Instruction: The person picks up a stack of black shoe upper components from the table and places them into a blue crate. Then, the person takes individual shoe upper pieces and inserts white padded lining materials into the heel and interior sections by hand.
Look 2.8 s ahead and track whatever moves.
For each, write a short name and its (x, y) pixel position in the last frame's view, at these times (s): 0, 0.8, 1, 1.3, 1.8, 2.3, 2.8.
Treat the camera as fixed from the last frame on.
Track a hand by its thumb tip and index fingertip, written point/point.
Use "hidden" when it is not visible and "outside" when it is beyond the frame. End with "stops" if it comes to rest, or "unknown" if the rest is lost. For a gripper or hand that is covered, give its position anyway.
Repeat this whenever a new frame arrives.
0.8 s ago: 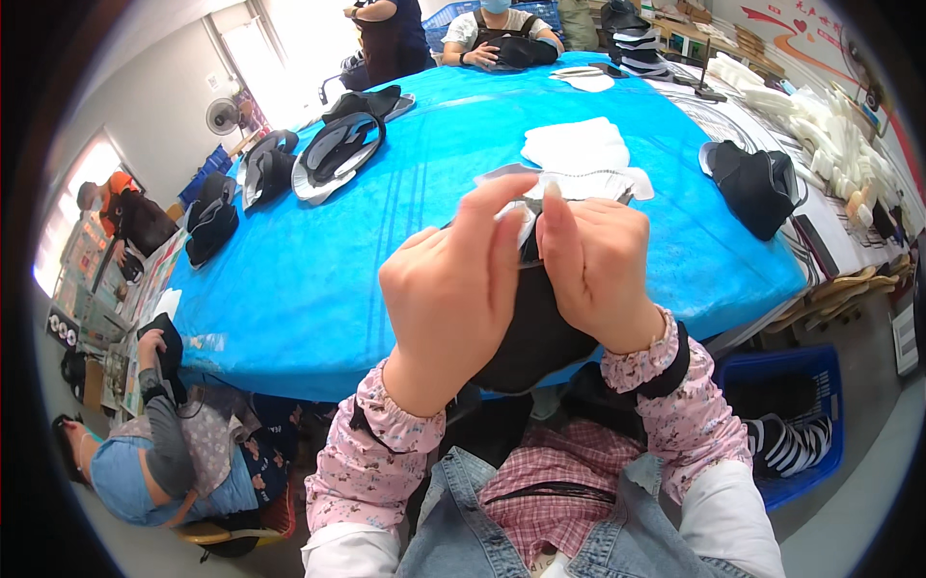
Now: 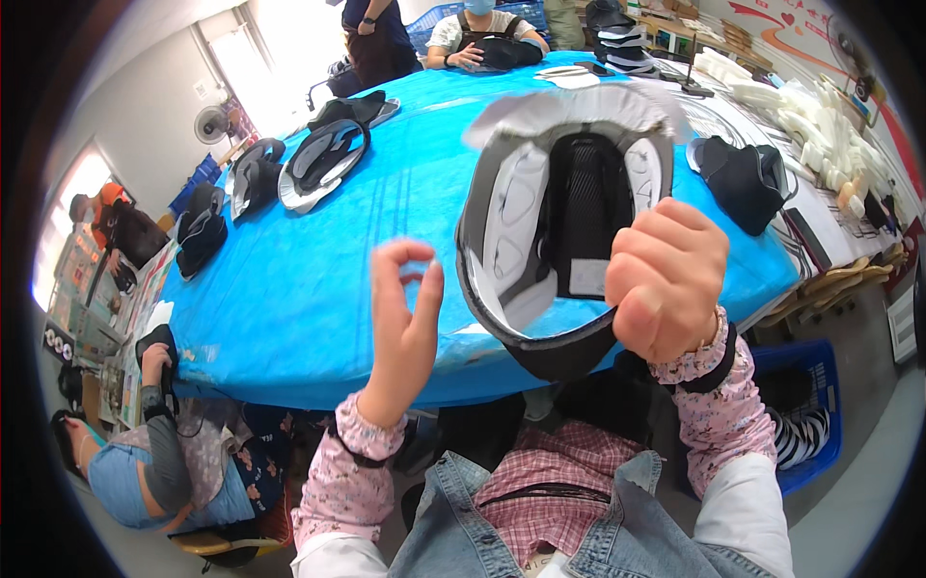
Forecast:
black shoe upper with white lining: (564, 231) (456, 160) (430, 170) (378, 212) (450, 194) (482, 191) (572, 119)
left hand: (423, 269)/(451, 257) (403, 315)/(455, 278) (404, 320)/(454, 280) (403, 323)/(458, 280) (420, 279)/(489, 241) (409, 281)/(486, 245) (476, 323)/(494, 232)
right hand: (604, 272)/(628, 286) (449, 341)/(452, 288) (445, 348)/(443, 296) (431, 364)/(422, 322) (573, 230)/(579, 237) (637, 205)/(598, 235) (628, 237)/(639, 191)

